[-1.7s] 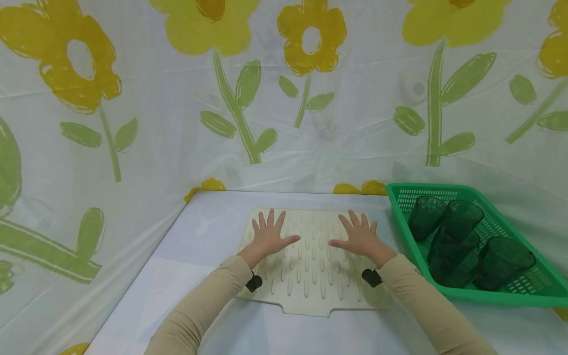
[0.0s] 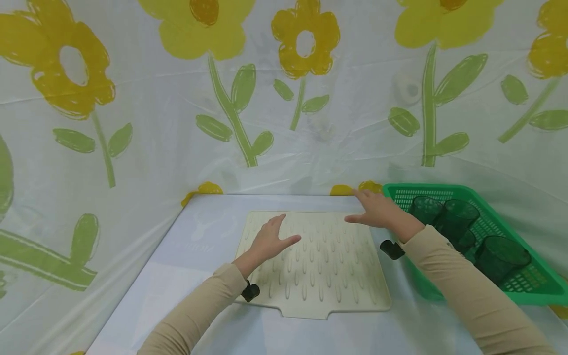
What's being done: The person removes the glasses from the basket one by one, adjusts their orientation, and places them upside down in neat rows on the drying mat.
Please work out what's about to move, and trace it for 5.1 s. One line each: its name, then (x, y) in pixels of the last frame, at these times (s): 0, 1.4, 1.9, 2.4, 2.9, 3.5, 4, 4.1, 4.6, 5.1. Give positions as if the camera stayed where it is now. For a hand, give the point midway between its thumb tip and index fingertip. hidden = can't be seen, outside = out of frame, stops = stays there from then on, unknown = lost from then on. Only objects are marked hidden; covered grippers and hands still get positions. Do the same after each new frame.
right hand: (348, 206) (397, 208) (415, 213) (424, 220) (437, 227) (446, 241) (452, 249) (454, 249) (455, 254) (453, 256)

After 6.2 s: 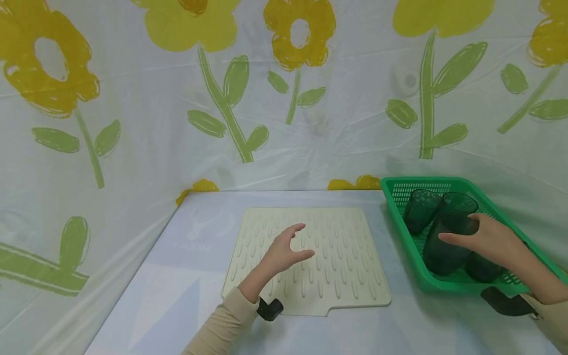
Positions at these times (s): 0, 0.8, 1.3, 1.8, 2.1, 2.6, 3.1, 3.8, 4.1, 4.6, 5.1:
dark blue translucent glass: (448, 245) (436, 228) (412, 223) (389, 224) (380, 227) (364, 231) (356, 233) (346, 235) (343, 234) (340, 230) (335, 225)
left hand: (308, 239) (318, 239) (323, 241) (328, 243) (328, 244) (329, 247) (331, 246) (333, 247) (330, 245) (327, 239) (320, 234)
right hand: (460, 225) (450, 204) (425, 204) (400, 205) (388, 208) (372, 213) (365, 215) (357, 220) (357, 219) (357, 215) (352, 210)

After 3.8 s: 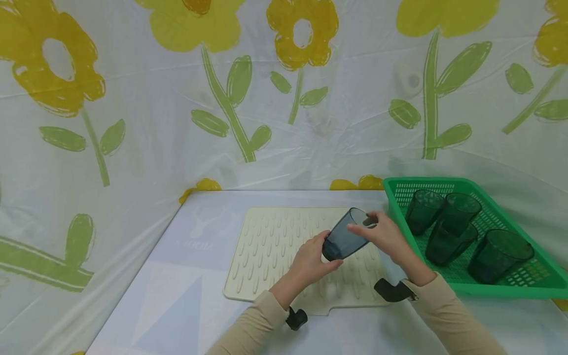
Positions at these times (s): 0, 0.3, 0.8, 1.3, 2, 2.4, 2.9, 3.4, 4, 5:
dark blue translucent glass: (347, 235) (344, 233) (341, 229) (336, 224) (330, 226) (328, 229) (328, 231) (327, 234) (324, 227) (295, 213)
left hand: (334, 247) (332, 244) (329, 239) (321, 233) (315, 234) (312, 236) (310, 235) (307, 234) (306, 217) (289, 198)
right hand: (358, 220) (358, 219) (358, 215) (354, 210) (349, 218) (348, 220) (349, 226) (350, 231) (344, 231) (383, 215)

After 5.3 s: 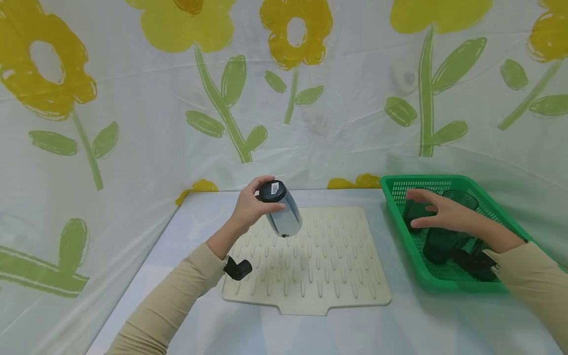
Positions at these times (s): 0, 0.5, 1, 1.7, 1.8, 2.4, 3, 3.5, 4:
dark blue translucent glass: (281, 209) (270, 207) (263, 206) (257, 207) (256, 207) (257, 208) stops
left hand: (276, 193) (268, 189) (261, 189) (254, 191) (254, 191) (254, 192) stops
right hand: (410, 208) (449, 214) (468, 227) (479, 239) (479, 240) (485, 232) (502, 233) (503, 234) (509, 237)

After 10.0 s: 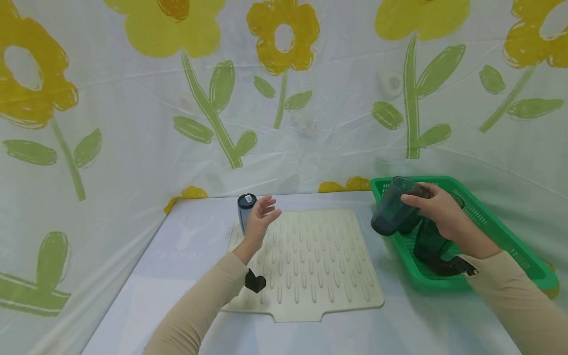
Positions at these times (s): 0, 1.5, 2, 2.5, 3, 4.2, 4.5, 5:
dark blue translucent glass: (395, 206) (359, 217) (348, 220) (341, 218) (337, 214) (334, 206) stops
left hand: (274, 204) (296, 228) (305, 230) (314, 230) (317, 226) (317, 218) (317, 218) (312, 219)
right hand: (412, 189) (373, 201) (367, 206) (361, 206) (354, 205) (354, 190) (354, 192) (353, 203)

